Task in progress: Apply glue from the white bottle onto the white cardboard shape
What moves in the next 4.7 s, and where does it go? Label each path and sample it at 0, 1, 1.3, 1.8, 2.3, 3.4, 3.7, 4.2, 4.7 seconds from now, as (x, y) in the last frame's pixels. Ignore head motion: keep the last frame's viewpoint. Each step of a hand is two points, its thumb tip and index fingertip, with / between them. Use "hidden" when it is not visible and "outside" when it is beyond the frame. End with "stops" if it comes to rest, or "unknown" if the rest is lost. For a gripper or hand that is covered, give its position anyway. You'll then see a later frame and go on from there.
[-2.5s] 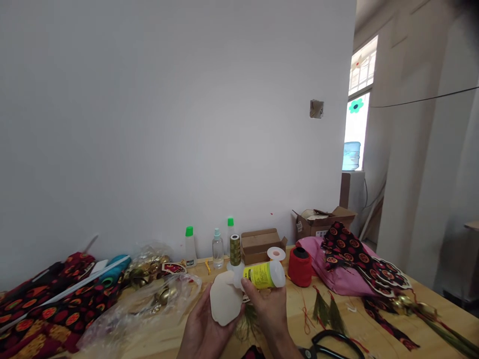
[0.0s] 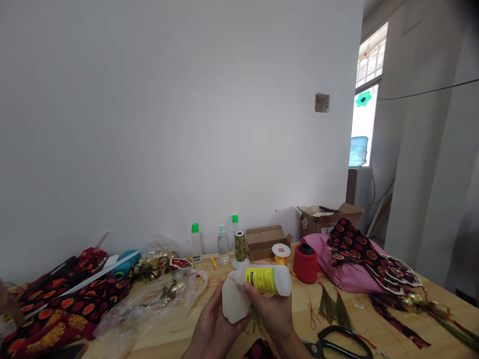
white glue bottle with yellow label: (263, 279) (262, 280) (261, 283) (260, 284) (259, 287) (258, 289) (258, 291) stops
right hand: (246, 283)/(256, 261) (247, 282)/(257, 266) (245, 286)/(256, 269) (244, 289)/(255, 271) (244, 294)/(255, 274) (243, 297)/(253, 275) (242, 302)/(252, 278) (241, 306)/(250, 279) (241, 307)/(250, 280)

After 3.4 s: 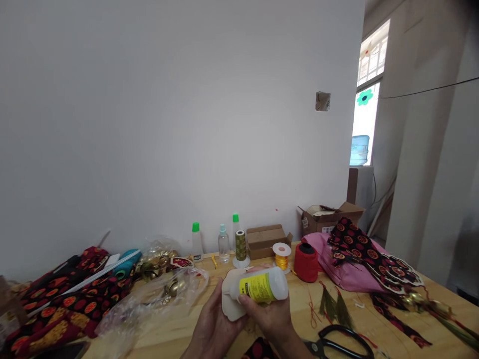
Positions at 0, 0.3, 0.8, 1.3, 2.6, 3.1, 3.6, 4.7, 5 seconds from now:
white glue bottle with yellow label: (258, 288) (258, 290) (256, 292) (256, 292) (268, 274) (271, 272) (272, 270) (270, 272) (273, 269)
right hand: (243, 297)/(254, 274) (243, 302)/(252, 278) (242, 305)/(251, 279) (242, 306)/(250, 280) (252, 278)/(260, 255) (255, 274)/(264, 253) (257, 272)/(266, 254) (255, 275)/(262, 256) (257, 270)/(265, 257)

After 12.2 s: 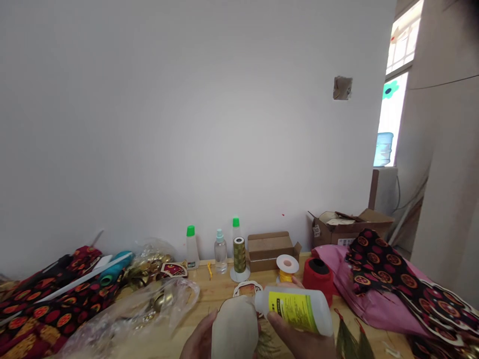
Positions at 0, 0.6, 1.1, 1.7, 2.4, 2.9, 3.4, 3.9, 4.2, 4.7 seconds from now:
white scalloped cardboard shape: hidden (238, 338) (235, 335) (236, 335) (236, 334) (234, 333) (231, 329) (230, 328) stops
right hand: (272, 309)/(284, 283) (268, 319)/(279, 279) (273, 313)/(280, 275) (273, 310)/(277, 292) (272, 314)/(278, 280) (272, 312)/(280, 279) (271, 313)/(281, 277) (273, 311)/(282, 278) (270, 314)/(277, 280) (271, 311)/(282, 275)

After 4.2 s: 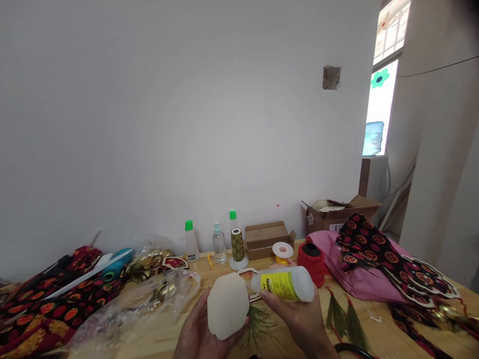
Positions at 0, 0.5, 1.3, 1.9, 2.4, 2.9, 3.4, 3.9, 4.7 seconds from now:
white glue bottle with yellow label: (282, 284) (283, 282) (280, 284) (278, 286) (277, 288) (275, 291) (279, 287) (273, 293) (271, 298)
white scalloped cardboard shape: (228, 306) (229, 306) (224, 302) (222, 301) (220, 300) stops
left hand: (217, 290)/(225, 280) (216, 289)/(223, 280) (212, 286)/(219, 278) (213, 287)/(220, 277) (210, 285)/(217, 276) (209, 285)/(214, 272) (209, 285)/(220, 273) stops
right hand: (265, 291)/(271, 263) (266, 289)/(276, 258) (262, 294)/(270, 274) (262, 296)/(270, 276) (260, 301)/(268, 276) (259, 304)/(267, 277) (263, 297)/(268, 279) (256, 308)/(263, 280) (255, 315)/(259, 288)

